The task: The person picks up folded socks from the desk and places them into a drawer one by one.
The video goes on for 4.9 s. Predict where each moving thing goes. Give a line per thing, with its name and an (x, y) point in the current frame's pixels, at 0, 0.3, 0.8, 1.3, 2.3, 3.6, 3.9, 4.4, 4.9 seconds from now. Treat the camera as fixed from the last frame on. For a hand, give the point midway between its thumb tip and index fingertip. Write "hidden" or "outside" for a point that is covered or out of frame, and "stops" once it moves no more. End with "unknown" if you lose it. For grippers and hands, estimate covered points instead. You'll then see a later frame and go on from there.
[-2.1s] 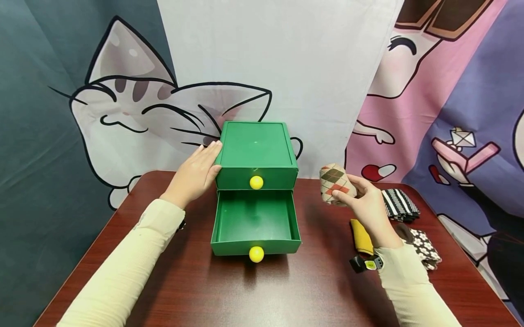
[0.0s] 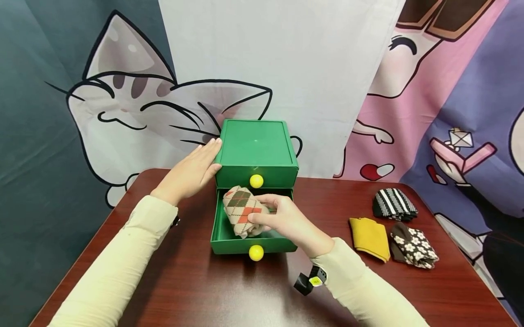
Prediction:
beige argyle socks: (243, 212) (241, 213) (235, 219) stops
right hand: (246, 211) (244, 213) (243, 219) (246, 228) (305, 204) (376, 233) (373, 231) (371, 229) (367, 227)

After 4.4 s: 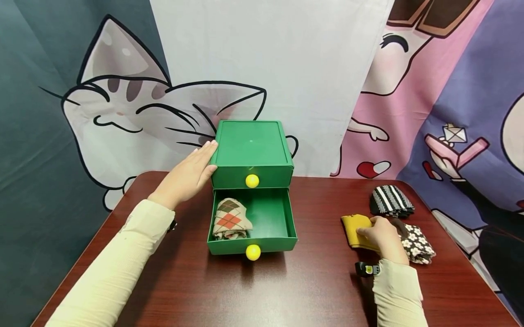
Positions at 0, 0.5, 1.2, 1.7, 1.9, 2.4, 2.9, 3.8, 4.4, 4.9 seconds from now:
yellow socks: (359, 232) (357, 230) (352, 218) (343, 209) (338, 206) (316, 207) (281, 210) (260, 216) (264, 217) (264, 217)
right hand: (367, 226) (363, 225) (355, 212) (348, 201) (344, 199) (322, 196) (290, 198) (270, 206) (277, 202) (274, 225)

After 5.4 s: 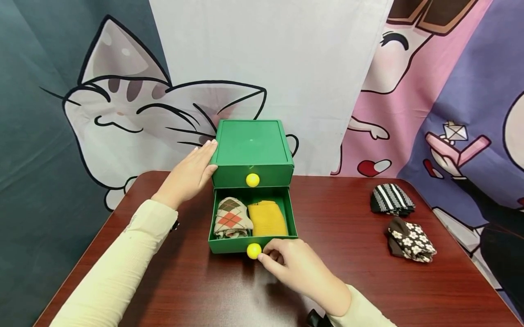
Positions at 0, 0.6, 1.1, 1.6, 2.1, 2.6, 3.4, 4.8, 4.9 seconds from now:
green middle drawer with yellow knob: (253, 226) (253, 225) (252, 216) (252, 206) (252, 197) stops
green bottom drawer with yellow knob: hidden hidden hidden hidden (249, 214) (249, 214) (251, 213) (251, 232) (251, 235)
right hand: (259, 260) (254, 261) (252, 241) (251, 221) (252, 209) (252, 210) (250, 224) (251, 266) (251, 272)

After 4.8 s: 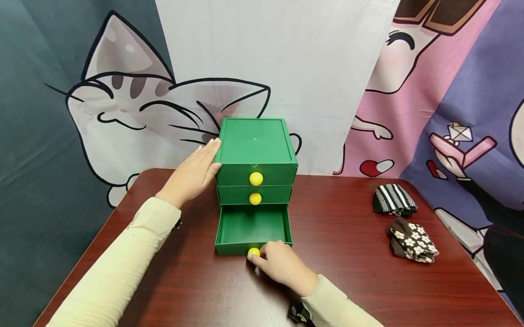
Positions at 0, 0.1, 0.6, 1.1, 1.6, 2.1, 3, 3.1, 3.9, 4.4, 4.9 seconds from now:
black and white striped socks: (395, 199) (395, 199) (395, 199) (395, 199) (395, 199) (395, 199) (395, 199) (381, 197) (386, 196) (381, 196) (372, 193)
green bottom drawer with yellow knob: (254, 231) (254, 234) (255, 243) (255, 247) stops
right hand: (254, 265) (254, 271) (258, 289) (261, 298) (271, 270) (319, 217) (379, 191) (384, 191) (397, 204) (388, 206) (380, 196)

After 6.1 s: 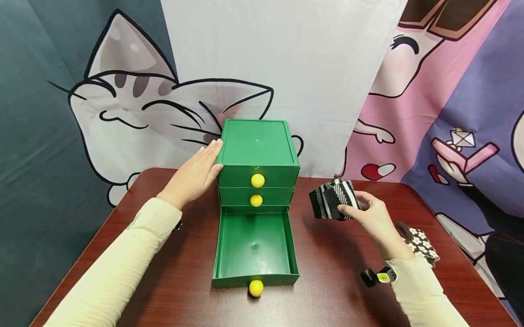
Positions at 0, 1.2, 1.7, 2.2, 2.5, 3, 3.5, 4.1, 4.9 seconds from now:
black and white striped socks: (334, 200) (277, 223) (254, 234) (240, 241) (235, 245) (235, 249) stops
right hand: (343, 200) (281, 223) (260, 234) (246, 243) (238, 248) (238, 247) (239, 251) (272, 225) (369, 205)

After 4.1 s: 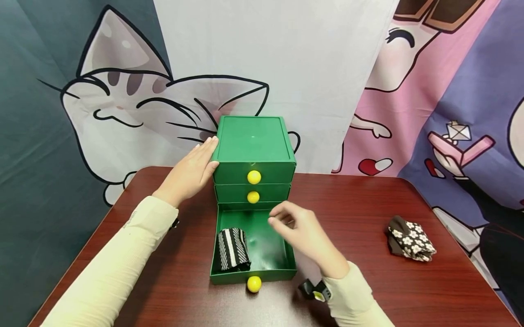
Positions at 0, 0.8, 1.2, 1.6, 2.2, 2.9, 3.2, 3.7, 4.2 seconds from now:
brown floral socks: (411, 240) (411, 240) (411, 240) (411, 240) (410, 239) (408, 237) (407, 236) (399, 229) (388, 223)
right hand: (269, 221) (365, 200) (401, 209) (417, 222) (417, 234) (413, 235) (410, 231) (405, 224) (393, 217)

